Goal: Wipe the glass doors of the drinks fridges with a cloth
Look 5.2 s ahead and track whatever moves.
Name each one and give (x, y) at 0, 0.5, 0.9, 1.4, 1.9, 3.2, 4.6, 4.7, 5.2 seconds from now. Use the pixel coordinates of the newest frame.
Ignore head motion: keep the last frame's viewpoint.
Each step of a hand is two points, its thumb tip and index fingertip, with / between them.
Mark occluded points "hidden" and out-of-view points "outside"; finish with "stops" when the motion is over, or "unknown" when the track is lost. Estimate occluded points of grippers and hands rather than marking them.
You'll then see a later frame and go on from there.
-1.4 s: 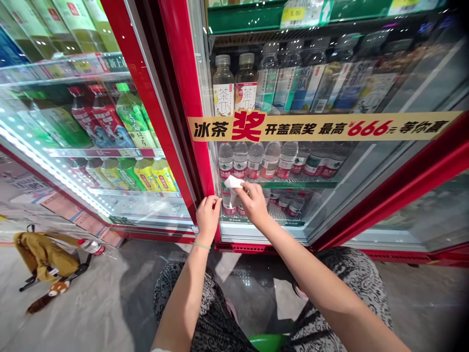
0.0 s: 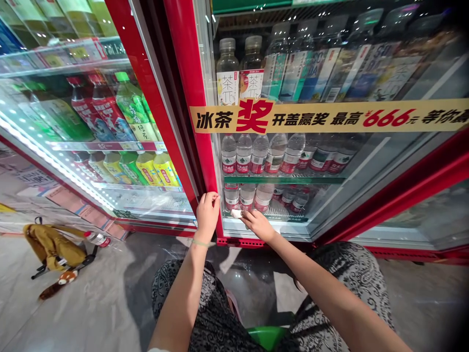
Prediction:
white wiping cloth: (237, 213) (260, 198) (274, 197) (290, 192) (293, 206) (338, 218) (327, 225) (328, 225) (293, 220)
left hand: (218, 197)/(219, 196) (238, 201)/(238, 200) (246, 201)/(246, 201) (266, 208)/(266, 209) (276, 212)/(278, 211) (288, 220)/(292, 218) (291, 224)/(296, 219) (290, 223)/(294, 220) (265, 220)/(269, 216)
right hand: (242, 216)/(237, 215) (268, 207)/(260, 203) (278, 207)/(270, 201) (291, 205)/(285, 197) (302, 213)/(294, 207) (334, 223)/(345, 214) (331, 227)/(331, 223) (331, 226)/(332, 224) (292, 221)/(297, 216)

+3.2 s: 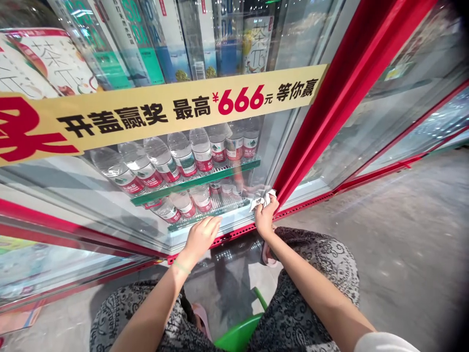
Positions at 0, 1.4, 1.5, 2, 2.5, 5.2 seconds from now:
white wiping cloth: (264, 199) (259, 207) (259, 208) (227, 218) (213, 217) (190, 228)
left hand: (218, 224)/(222, 219) (223, 225)/(228, 217) (221, 226)/(226, 218) (195, 234)/(200, 225) (166, 253)/(173, 242) (149, 238)/(155, 231)
right hand: (262, 205)/(268, 193) (261, 208)/(262, 204) (261, 208)/(263, 205) (226, 219)/(229, 212) (210, 225)/(209, 217) (191, 232)/(186, 234)

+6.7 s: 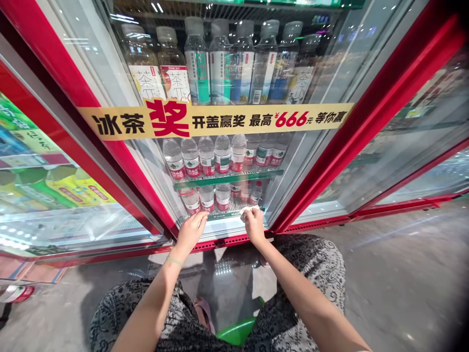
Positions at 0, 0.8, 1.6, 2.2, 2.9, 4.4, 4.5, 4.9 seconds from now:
white wiping cloth: (247, 212) (275, 187) (238, 199) (216, 206) (185, 189) (219, 195) (218, 212) (244, 195)
left hand: (205, 218)/(209, 215) (211, 217)/(215, 214) (195, 215)/(199, 211) (187, 215)/(192, 212) (155, 213)/(159, 208) (185, 211)/(188, 207) (189, 211)/(193, 207) (203, 211)/(207, 208)
right hand: (248, 215)/(242, 213) (268, 195)/(272, 186) unknown

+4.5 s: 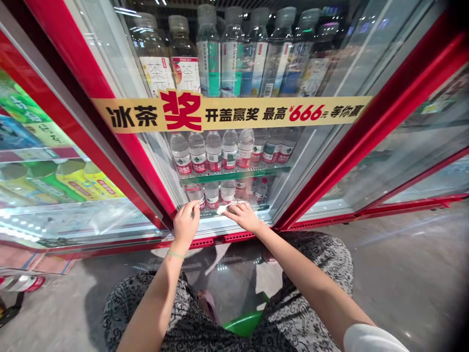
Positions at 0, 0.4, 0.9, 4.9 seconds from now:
white wiping cloth: (224, 208) (250, 192) (292, 181) (214, 221)
left hand: (197, 206)/(200, 202) (210, 206)/(214, 204) (220, 215)/(223, 212) (191, 220)/(192, 217)
right hand: (232, 213)/(223, 212) (251, 198)/(245, 197) (283, 193)/(286, 182) (214, 223)/(212, 216)

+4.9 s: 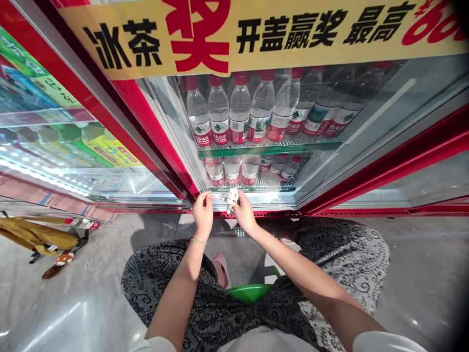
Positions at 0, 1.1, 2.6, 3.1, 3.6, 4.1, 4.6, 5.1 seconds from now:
white wiping cloth: (232, 198) (220, 205) (210, 203) (212, 195) (212, 208) (227, 207) (223, 195) (217, 188)
left hand: (208, 195)/(210, 193) (188, 198)/(190, 195) (212, 209)/(216, 206) (216, 203)/(218, 200) (216, 208)/(221, 206) (227, 205)/(231, 205) (229, 199)/(231, 198) (225, 192)/(226, 191)
right hand: (232, 200)/(230, 194) (222, 210)/(215, 211) (277, 178)/(271, 170) (278, 179)/(275, 172) (278, 178)/(275, 170) (277, 178)/(272, 170) (274, 178)/(268, 169) (274, 178)/(268, 169)

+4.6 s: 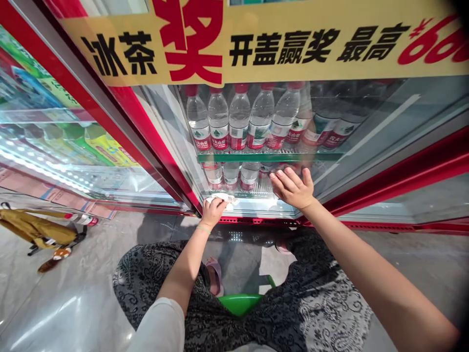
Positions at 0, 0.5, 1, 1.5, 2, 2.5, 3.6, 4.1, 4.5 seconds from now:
white wiping cloth: (220, 199) (215, 192) (236, 199) (256, 203) (265, 208) (225, 208) (204, 193) (212, 193) (226, 188)
left hand: (225, 204)/(227, 203) (222, 197)/(223, 195) (233, 205)/(237, 204) (243, 207)/(246, 208) (258, 208)/(261, 209) (225, 209)/(228, 212) (204, 195)/(203, 192) (207, 197)/(210, 194) (218, 197)/(224, 189)
right hand: (272, 186)/(266, 177) (271, 186)/(265, 177) (270, 210)/(261, 205) (283, 210)/(276, 205) (297, 206)/(289, 200) (301, 206)/(293, 197) (295, 206)/(290, 197) (279, 205)/(274, 200) (278, 204)/(273, 200)

